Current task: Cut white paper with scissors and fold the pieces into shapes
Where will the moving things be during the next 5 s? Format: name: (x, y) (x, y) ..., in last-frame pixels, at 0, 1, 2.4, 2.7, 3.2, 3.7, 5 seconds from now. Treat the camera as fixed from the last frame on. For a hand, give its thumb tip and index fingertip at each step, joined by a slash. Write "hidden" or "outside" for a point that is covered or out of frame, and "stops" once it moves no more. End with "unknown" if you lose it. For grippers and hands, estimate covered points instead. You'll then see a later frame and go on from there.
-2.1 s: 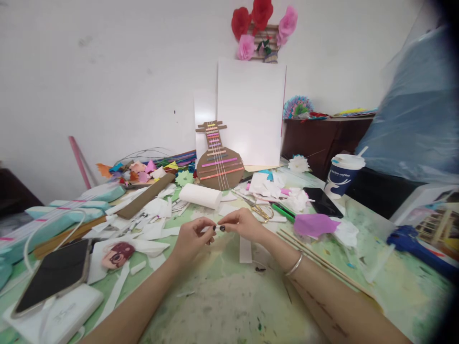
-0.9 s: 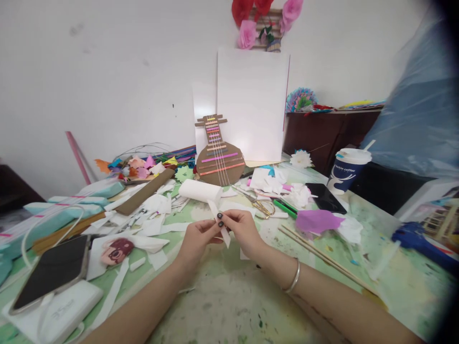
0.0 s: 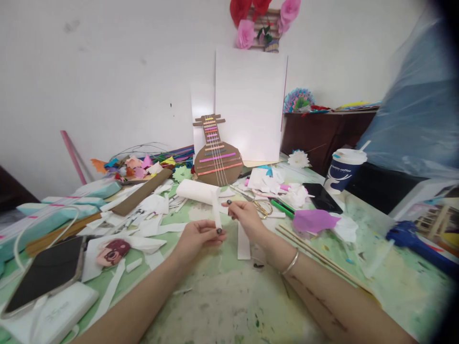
narrow white paper strip: (217, 212) (189, 215) (183, 221) stops
wide white paper piece: hidden (229, 208) (214, 234) stops
left hand: (222, 229)/(218, 226) (198, 225)/(193, 229) (214, 253)/(219, 256) (216, 250)/(216, 250) (216, 249)/(216, 249) (215, 248)/(215, 250) (226, 282)/(225, 257)
right hand: (231, 202)/(226, 210) (239, 210)/(241, 209) (231, 245)/(224, 248) (228, 246)/(224, 248) (227, 246)/(223, 247) (226, 246)/(223, 247) (227, 246)/(227, 245)

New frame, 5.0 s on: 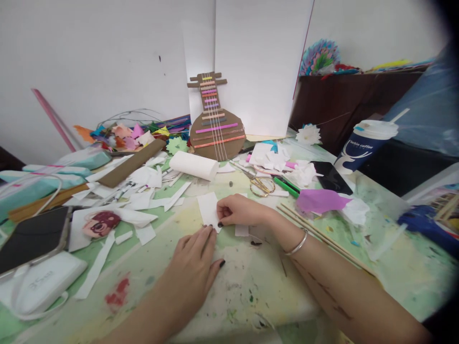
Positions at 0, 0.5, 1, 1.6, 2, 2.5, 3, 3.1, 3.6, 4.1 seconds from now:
left hand: (221, 259)/(222, 234) (222, 262)/(221, 233) (220, 261)/(222, 235) (228, 269)/(224, 234) (230, 269)/(224, 233) (230, 271)/(224, 233) (230, 275)/(225, 234) (229, 278)/(225, 236) (224, 274)/(219, 233) (222, 283)/(221, 236)

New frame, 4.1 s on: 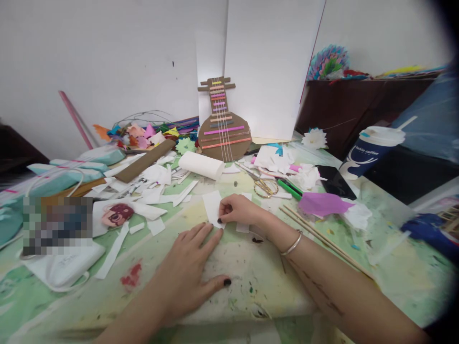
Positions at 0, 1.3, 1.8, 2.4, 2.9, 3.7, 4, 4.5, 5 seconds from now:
left hand: (225, 275)/(225, 232) (210, 224)/(209, 224) (209, 199)/(199, 198) (209, 196)/(205, 191) (204, 195)/(206, 195) (205, 196)/(209, 198) (205, 197)/(209, 199) (207, 198)/(212, 200) (205, 201)/(211, 202)
right hand: (222, 221)/(222, 219) (222, 221)/(222, 219) (225, 209)/(223, 208) (217, 194)/(217, 191) (217, 193)/(215, 194) (217, 197)/(211, 197) (217, 197)/(211, 199) (217, 195)/(212, 197) (217, 191)/(217, 193)

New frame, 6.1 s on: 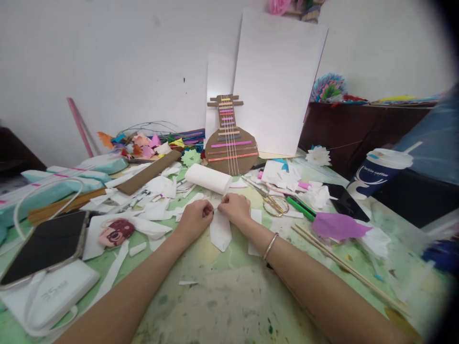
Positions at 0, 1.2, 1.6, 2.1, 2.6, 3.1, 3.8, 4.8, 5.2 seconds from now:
left hand: (209, 214)/(213, 212) (211, 214)/(217, 215) (212, 215)/(219, 215) (214, 221)/(220, 221) (212, 223)/(220, 219) (210, 224)/(220, 220) (212, 213)/(214, 213) (215, 218)/(221, 219) (214, 221)/(222, 220)

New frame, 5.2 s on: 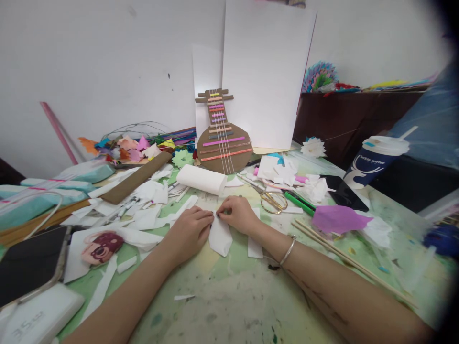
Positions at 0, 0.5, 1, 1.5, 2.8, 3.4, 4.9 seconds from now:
left hand: (210, 225)/(219, 223) (209, 225)/(220, 223) (208, 225)/(220, 218) (218, 231)/(220, 221) (216, 234)/(220, 218) (215, 236)/(220, 219) (203, 214)/(202, 217)
right hand: (221, 214)/(215, 215) (221, 214)/(216, 215) (221, 215)/(217, 216) (222, 214)/(217, 217) (227, 213)/(218, 212) (218, 213)/(211, 214) (227, 205)/(215, 200)

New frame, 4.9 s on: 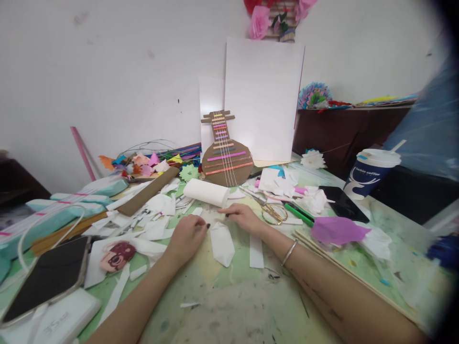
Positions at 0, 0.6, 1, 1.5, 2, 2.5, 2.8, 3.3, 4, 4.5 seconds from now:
wide white paper piece: (222, 244) (223, 246) (223, 243) (218, 224) (217, 233) (219, 233) (220, 231) (218, 231) stops
left hand: (207, 225)/(206, 228) (216, 228)/(214, 224) (220, 224)/(214, 218) (215, 227)/(210, 217) (207, 224)/(198, 219) (206, 242)/(205, 243) (206, 241)/(209, 244) (205, 240)/(208, 244) (199, 236)/(205, 234) (199, 238)/(206, 237)
right hand: (229, 216)/(219, 211) (223, 219)/(216, 220) (222, 218)/(220, 219) (234, 214)/(230, 207) (243, 226)/(231, 224) (240, 225)/(233, 222) (239, 227)/(234, 227) (235, 234)/(232, 233) (227, 238)/(230, 233) (233, 229)/(228, 229)

